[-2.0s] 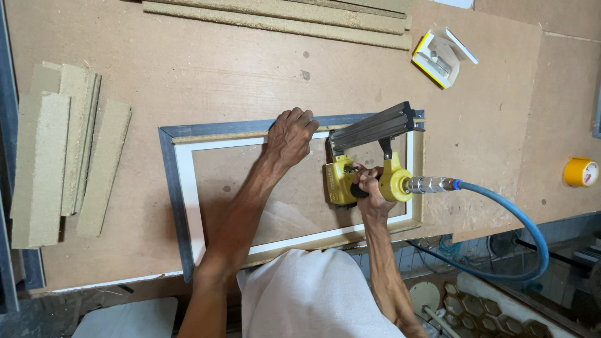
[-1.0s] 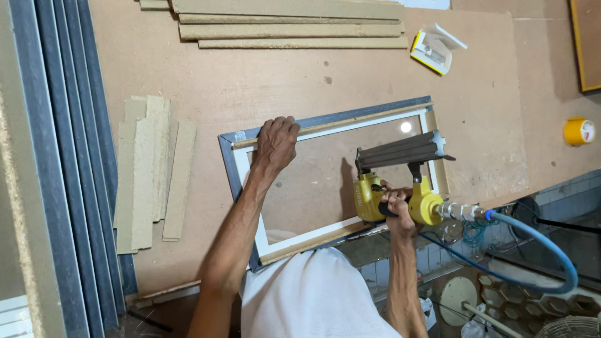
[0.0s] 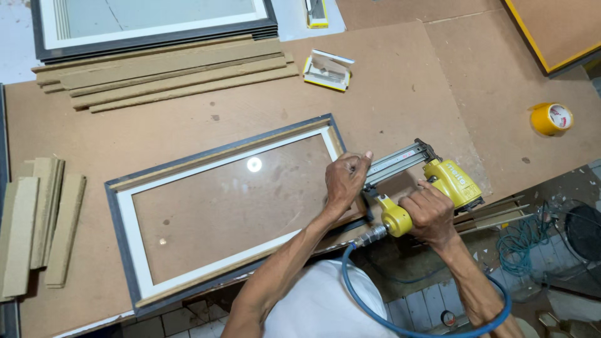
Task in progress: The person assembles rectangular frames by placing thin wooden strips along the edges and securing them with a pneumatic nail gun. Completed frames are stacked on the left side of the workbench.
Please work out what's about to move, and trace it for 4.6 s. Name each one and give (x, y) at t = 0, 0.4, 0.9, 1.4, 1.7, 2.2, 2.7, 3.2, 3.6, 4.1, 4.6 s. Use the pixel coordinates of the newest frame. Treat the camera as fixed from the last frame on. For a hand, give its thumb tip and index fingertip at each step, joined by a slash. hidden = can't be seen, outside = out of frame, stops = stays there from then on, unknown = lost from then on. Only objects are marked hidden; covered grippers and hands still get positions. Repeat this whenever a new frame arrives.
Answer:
yellow pneumatic nail gun: (424, 186) (449, 172) (475, 190) (460, 184) (453, 183) (449, 183) (435, 175) (437, 184) (426, 187) (419, 190) (416, 192)
strip of metal nails: hidden hidden hidden hidden hidden hidden (356, 119) (371, 127) (402, 155) (402, 168) hidden
left hand: (369, 153)/(362, 172) (390, 136)/(384, 145) (337, 74)/(343, 71) (331, 74)/(331, 72) (327, 76)/(325, 72) (329, 75)/(327, 71) (353, 121)/(353, 117) (365, 128)/(370, 126) (401, 158)/(404, 152) (401, 169)/(401, 167) (395, 174)/(399, 167)
right hand: (393, 207)/(403, 204) (418, 187)/(433, 185) (459, 205)/(470, 201) (448, 198)/(458, 194) (441, 198)/(451, 193) (438, 197)/(446, 193) (424, 199)/(431, 189) (423, 208)/(430, 197) (411, 211)/(421, 204) (405, 216)/(414, 208) (402, 218)/(411, 209)

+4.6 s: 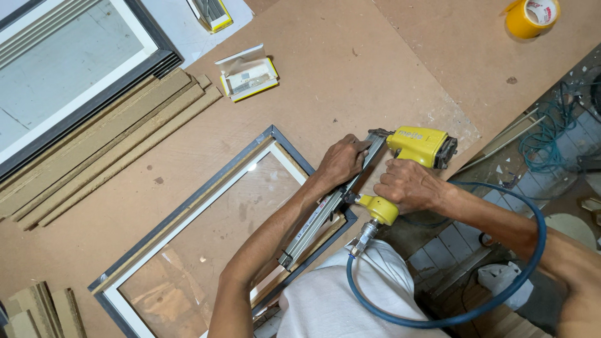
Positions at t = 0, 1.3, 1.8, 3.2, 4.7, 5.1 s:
yellow pneumatic nail gun: (389, 171) (356, 197) (353, 203) (255, 211) (193, 247) (200, 249)
left hand: (364, 153)/(367, 143) (249, 173)/(268, 167) (179, 224)/(173, 215) (200, 214)/(202, 207) (164, 243)/(165, 232) (168, 244)/(169, 234)
right hand: (383, 203)/(389, 193) (352, 223)/(355, 212) (366, 222)/(368, 217) (261, 226)/(259, 225) (200, 256)/(196, 253) (208, 260)/(204, 257)

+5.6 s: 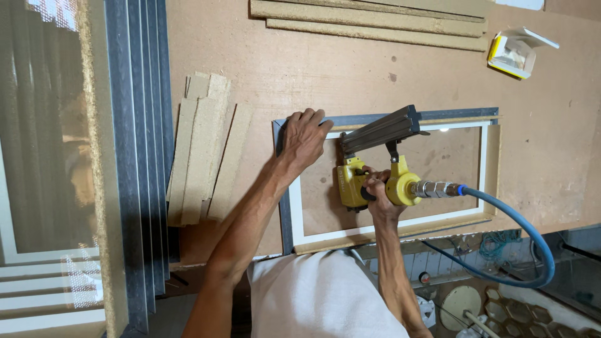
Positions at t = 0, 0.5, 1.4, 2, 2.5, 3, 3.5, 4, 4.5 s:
yellow pneumatic nail gun: (377, 164) (391, 166) (389, 160) (370, 145) (361, 141) (339, 114) (319, 114) (320, 113) (321, 152)
short wooden strip: (231, 161) (231, 161) (230, 142) (236, 164) (279, 187) (281, 186) (282, 185) (281, 184) (281, 191)
left hand: (316, 134)/(327, 126) (326, 131)/(335, 126) (240, 157)/(235, 144) (239, 167)/(235, 160) (282, 172)/(270, 167) (283, 172)/(273, 165) (283, 171)/(273, 162) (282, 171)/(273, 162) (280, 186)/(268, 177)
right hand: (376, 181)/(382, 176) (388, 181)/(396, 175) (387, 170)/(391, 165) (371, 149)/(375, 146) (358, 148)/(362, 145) (346, 122)/(350, 121) (336, 123)/(335, 120) (332, 120)/(336, 122) (335, 161)/(324, 150)

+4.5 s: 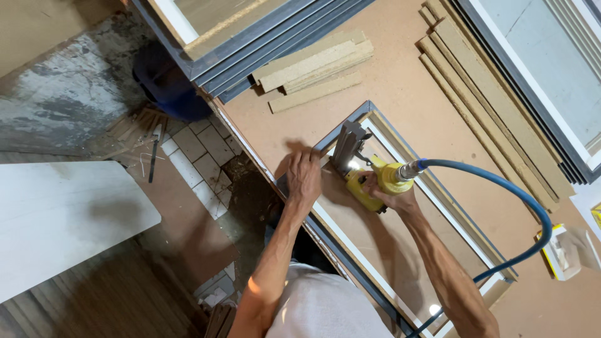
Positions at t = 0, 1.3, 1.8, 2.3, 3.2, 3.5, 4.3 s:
yellow pneumatic nail gun: (368, 171) (451, 256) outside outside stops
gray and white rectangular frame: (390, 230) (390, 230) (395, 242) (454, 273) outside outside outside
short wooden strip: (321, 158) (326, 140) (298, 135) (363, 129) hidden hidden hidden
left hand: (315, 167)/(315, 153) (315, 152)/(317, 146) (315, 145)/(316, 137) (391, 145)/(396, 119) outside outside (270, 110)/(255, 88)
right hand: (369, 189)/(370, 174) (434, 265)/(438, 264) outside (414, 330)/(399, 317) outside outside (575, 189)/(577, 189)

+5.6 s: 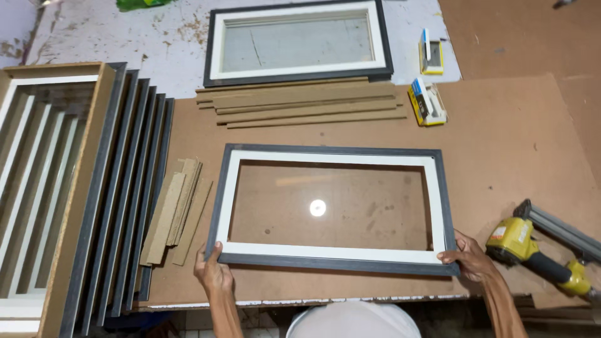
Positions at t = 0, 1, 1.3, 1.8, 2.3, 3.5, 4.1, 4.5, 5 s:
yellow pneumatic nail gun: (540, 249) (550, 245) (547, 240) (519, 218) (508, 216) (500, 216) (499, 211) (455, 187) (421, 169)
gray and white rectangular frame: (329, 208) (331, 226) stops
long wooden strip: (316, 120) (314, 122) (314, 123) (311, 134) (309, 137) (328, 175) (328, 178) (328, 179) (323, 181)
left hand: (219, 242)/(210, 238) (323, 135)/(318, 115) (323, 136)/(317, 117) (318, 134)/(315, 131) (315, 140)/(315, 135) (330, 176)/(336, 172) (360, 176)/(368, 169) (361, 175)/(368, 173) (363, 175)/(369, 175)
right hand: (440, 257)/(435, 234) (554, 258)/(556, 258) (550, 258)/(559, 258) (532, 247)/(537, 243) (517, 245)/(523, 242) (501, 238)/(509, 238) (502, 239)/(510, 242) (468, 218)/(474, 217) (442, 202)/(445, 203)

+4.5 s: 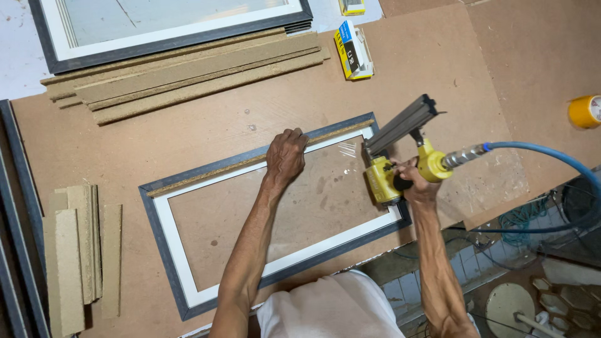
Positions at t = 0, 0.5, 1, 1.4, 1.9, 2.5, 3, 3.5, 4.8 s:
yellow pneumatic nail gun: (402, 158) (379, 149) (378, 156) (332, 165) (330, 164) (312, 181) (257, 190) (265, 193) (269, 176)
left hand: (297, 144)/(304, 140) (299, 144)/(306, 142) (298, 146)/(306, 142) (277, 157)/(279, 149) (262, 155)/(272, 151) (260, 160)/(266, 153) (209, 174)/(219, 170) (214, 177)/(223, 172) (108, 257)/(96, 244)
right hand: (406, 167)/(411, 164) (382, 157)/(385, 158) (380, 167)/(383, 168) (338, 179)/(339, 177) (334, 177)/(335, 174) (316, 190)/(317, 187) (263, 200)/(261, 197) (271, 205)/(272, 200) (271, 182)/(272, 180)

